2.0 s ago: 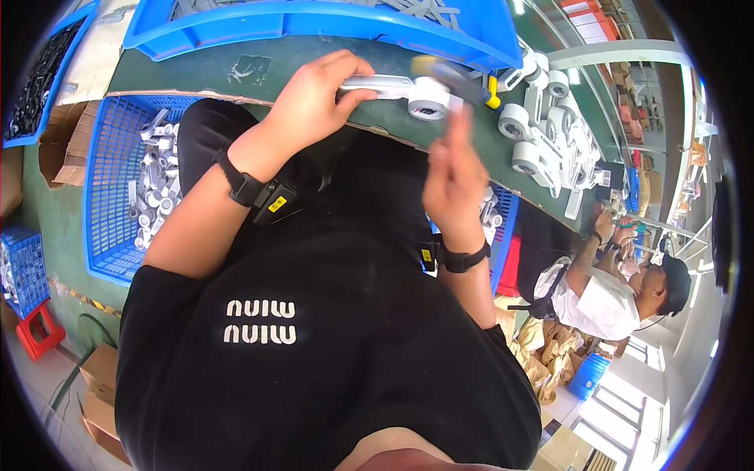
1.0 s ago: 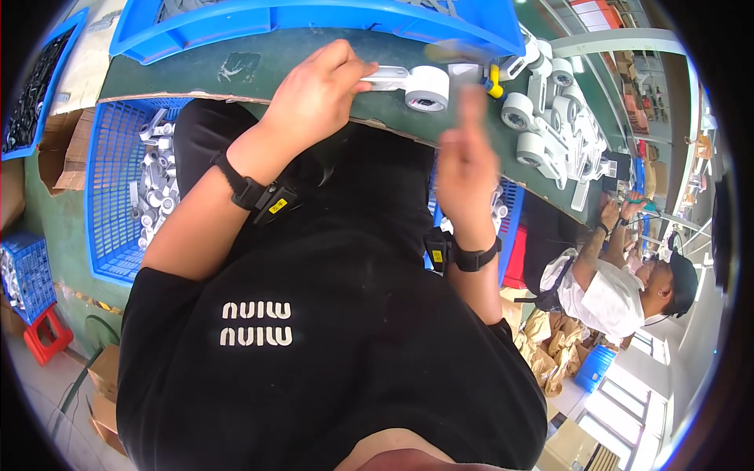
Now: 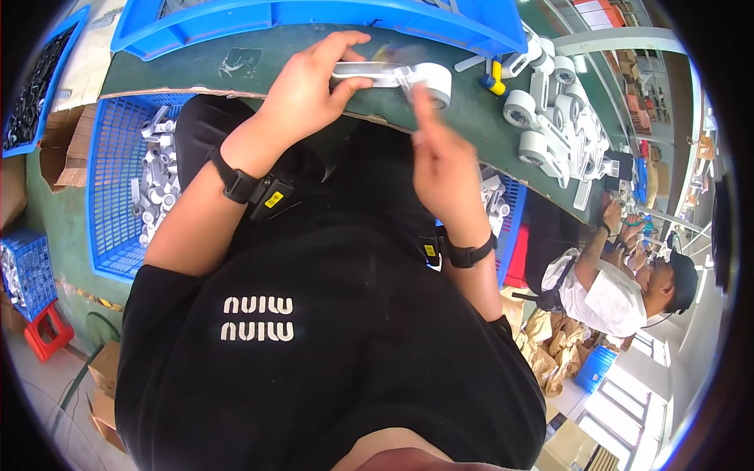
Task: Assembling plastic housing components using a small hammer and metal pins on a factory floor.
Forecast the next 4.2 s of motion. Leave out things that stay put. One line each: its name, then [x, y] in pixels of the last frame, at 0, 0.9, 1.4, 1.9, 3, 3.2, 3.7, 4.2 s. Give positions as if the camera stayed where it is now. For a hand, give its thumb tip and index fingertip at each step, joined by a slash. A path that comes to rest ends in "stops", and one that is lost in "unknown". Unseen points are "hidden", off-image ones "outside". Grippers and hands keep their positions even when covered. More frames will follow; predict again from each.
small hammer with yellow tip: [412, 85] [539, 142] [386, 104] [460, 79] [434, 63] [456, 66] [484, 78] [483, 77]
white plastic fan housing: [395, 78] [267, 90] [148, 173] hidden hidden hidden hidden hidden
white plastic fan housing: [543, 157] [530, 150] [369, 69] [358, 67] [342, 69] stops
left hand: [367, 80]/[368, 40] [221, 110]/[224, 92] [129, 178]/[133, 179] [135, 169]/[138, 172] outside outside outside outside
right hand: [447, 129]/[468, 81] [515, 156]/[536, 143] [406, 121]/[415, 74] [441, 111]/[440, 78] [427, 104]/[414, 75] [438, 102]/[429, 73] [454, 107]/[449, 74] [454, 103]/[447, 75]

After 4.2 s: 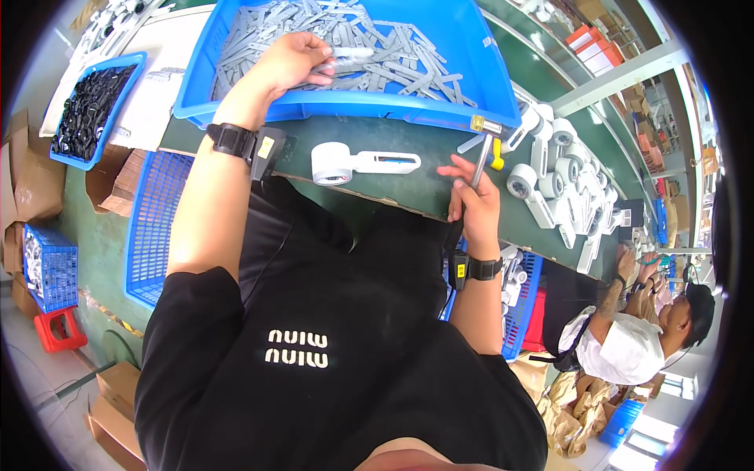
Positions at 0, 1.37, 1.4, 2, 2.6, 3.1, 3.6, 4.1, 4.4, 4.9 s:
small hammer with yellow tip: [483, 155] [463, 133] [461, 136] [434, 130] [429, 131] [439, 148] [470, 177] [461, 176] [447, 184] [420, 173]
white plastic fan housing: [360, 162] [376, 162] [376, 162] [376, 162] [351, 158] [358, 160] [359, 162] [364, 163] [397, 153] [396, 154]
flat grey plastic strip: [349, 53] [395, 158] [395, 158] [390, 161] [400, 158] [405, 161] [406, 162] [411, 182] [381, 156] [384, 158]
left hand: [331, 48]/[331, 53] [374, 169]/[379, 119] [373, 172]/[376, 120] [380, 168]/[370, 157] [388, 170]/[389, 162] [389, 172]/[387, 164] [387, 171]/[387, 165] [387, 180]/[402, 167] [371, 186]/[383, 177] [375, 172]/[375, 161]
right hand: [458, 183]/[452, 157] [430, 152]/[427, 150] [428, 153]/[425, 150] [410, 157]/[409, 158] [406, 158]/[409, 158] [439, 180]/[443, 152] [459, 217]/[469, 180] [456, 212]/[465, 177] [449, 218]/[452, 185] [428, 208]/[430, 172]

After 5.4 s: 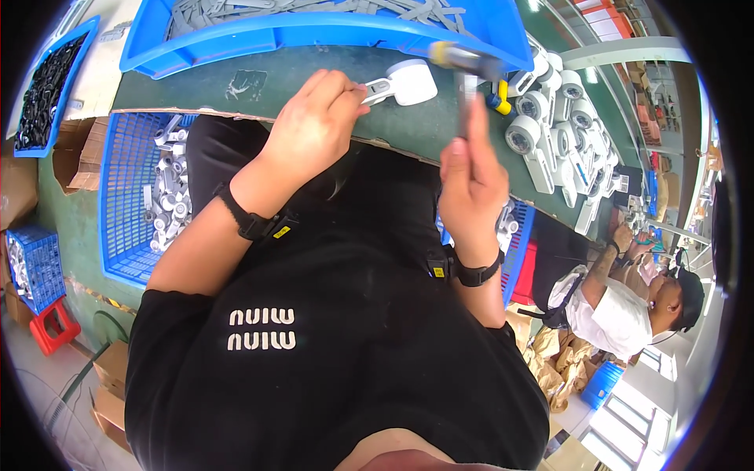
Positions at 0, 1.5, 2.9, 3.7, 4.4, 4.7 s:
small hammer with yellow tip: [467, 94] [445, 113] [474, 113] [473, 79] [465, 71] [449, 76]
white plastic fan housing: [389, 87] [371, 91] hidden hidden hidden hidden
white plastic fan housing: [533, 153] [533, 153] [533, 153] [379, 88] stops
flat grey plastic strip: [372, 89] [338, 94] hidden hidden hidden hidden
left hand: [360, 108]/[361, 95] [334, 106]/[318, 43] outside [381, 89]/[398, 52] [382, 100]/[377, 85] [381, 101]/[374, 90]
right hand: [452, 142]/[469, 99] [432, 149]/[447, 111] [449, 139]/[449, 121] [436, 99]/[437, 103] [427, 96]/[431, 102] [423, 99]/[422, 101]

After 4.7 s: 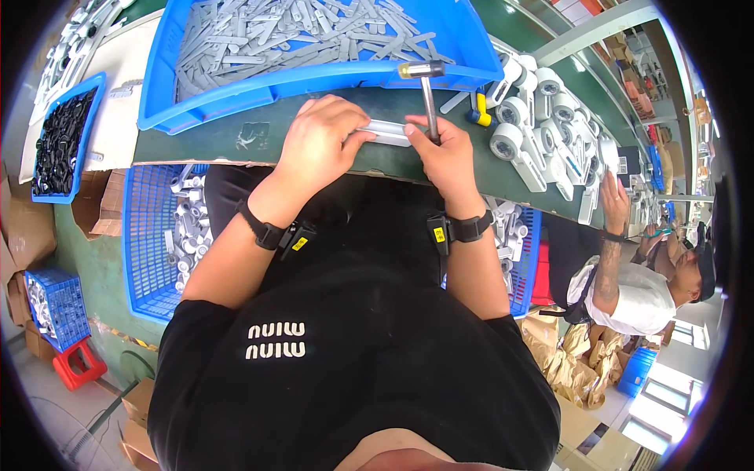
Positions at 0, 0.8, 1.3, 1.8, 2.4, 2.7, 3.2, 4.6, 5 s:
small hammer with yellow tip: [428, 101] [415, 104] [486, 145] [444, 140] [459, 150] [477, 149] [458, 144] [501, 153] [550, 165]
white plastic fan housing: [368, 130] [355, 127] [358, 130] [359, 130] [410, 134] [406, 134] [404, 135] [405, 132] [240, 171]
flat grey plastic strip: [385, 128] [397, 130] [403, 132] [401, 133] [392, 132] [380, 132] [381, 132] [380, 131] hidden
left hand: [370, 136]/[362, 127] [385, 138]/[384, 130] [382, 136]/[383, 133] [382, 133]/[382, 129] [363, 149]/[379, 133] [369, 139]/[374, 106] [372, 141]/[377, 108] [370, 143]/[375, 120] [187, 176]/[197, 168]
right hand: [408, 127]/[408, 129] [407, 129]/[408, 129] [476, 181]/[492, 147] [452, 175]/[456, 137] [456, 185]/[463, 151] [466, 184]/[477, 146] [446, 179]/[450, 142] [477, 176]/[503, 144] [533, 180]/[543, 175]

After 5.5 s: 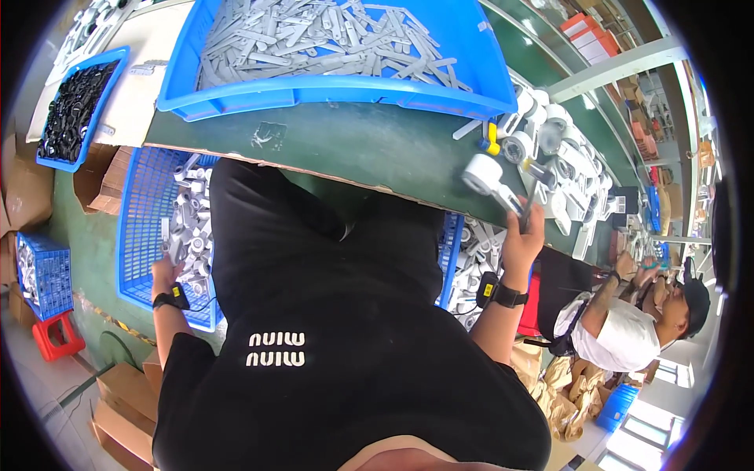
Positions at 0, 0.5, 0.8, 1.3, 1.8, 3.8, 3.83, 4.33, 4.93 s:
small hammer with yellow tip: [530, 198] [474, 148] [476, 144] [481, 148] [501, 154] [485, 158] [477, 154] [477, 144] [478, 146]
white plastic fan housing: [172, 239] [145, 197] [155, 198] [284, 206] [373, 133] [163, 232] [162, 238] hidden hidden
white plastic fan housing: [496, 186] [430, 157] [430, 152] [434, 151] [463, 154] [435, 160] [424, 158] [379, 150] [379, 150]
left hand: [175, 264]/[166, 256] [125, 234]/[118, 221] [133, 258]/[106, 319] [202, 215]/[189, 220] [340, 148]/[336, 112] [146, 222]/[141, 225] [146, 218]/[141, 220] [282, 44]/[286, 34] [312, 32]/[312, 27]
right hand: [512, 213]/[520, 198] [458, 175]/[460, 157] [461, 167]/[463, 151] [458, 174]/[462, 159] [487, 186]/[501, 151] [463, 182]/[470, 168] [456, 182]/[462, 166] [457, 172]/[455, 156] [456, 173]/[452, 162]

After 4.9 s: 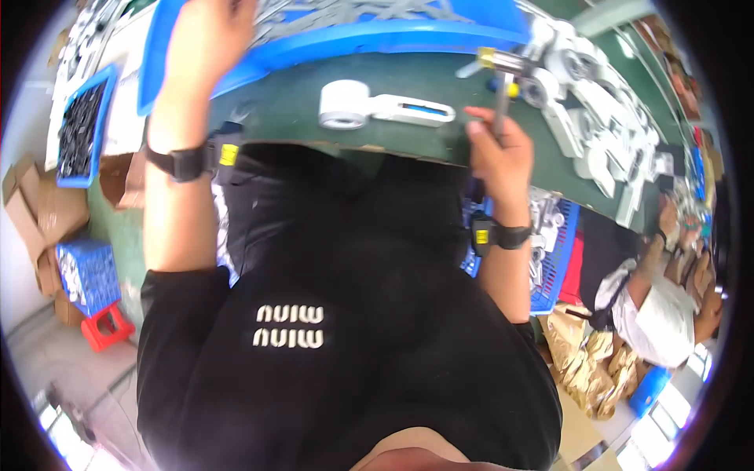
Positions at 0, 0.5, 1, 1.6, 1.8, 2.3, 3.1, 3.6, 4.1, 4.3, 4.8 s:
small hammer with yellow tip: [501, 94] [534, 111] [491, 79] [476, 78] [468, 83] [465, 80] [518, 149] [505, 142] [472, 117] [479, 110] [528, 101]
white plastic fan housing: [379, 107] [379, 107] [408, 108] [414, 112] [417, 112] [390, 108] [392, 108] [416, 95] [423, 96] stops
flat grey plastic strip: hidden [463, 128] [424, 109] [427, 111] [429, 112] [443, 117] [446, 116] [398, 105] stops
left hand: outside [417, 126]/[423, 118] [408, 116]/[408, 76] [405, 115]/[393, 109] [408, 115]/[395, 109] [425, 122]/[427, 112] [428, 119]/[425, 117] [379, 139]/[392, 130] [384, 118]/[382, 94] [384, 120]/[383, 101] [386, 120]/[384, 108]
right hand: [475, 126]/[471, 114] [490, 139]/[481, 113] [460, 107]/[460, 110] [450, 110]/[452, 112] [449, 112]/[449, 116] [448, 110]/[449, 114] [500, 186]/[518, 148] [494, 180]/[508, 142] [475, 157]/[490, 113] [471, 160]/[480, 114] [489, 146]/[500, 106]

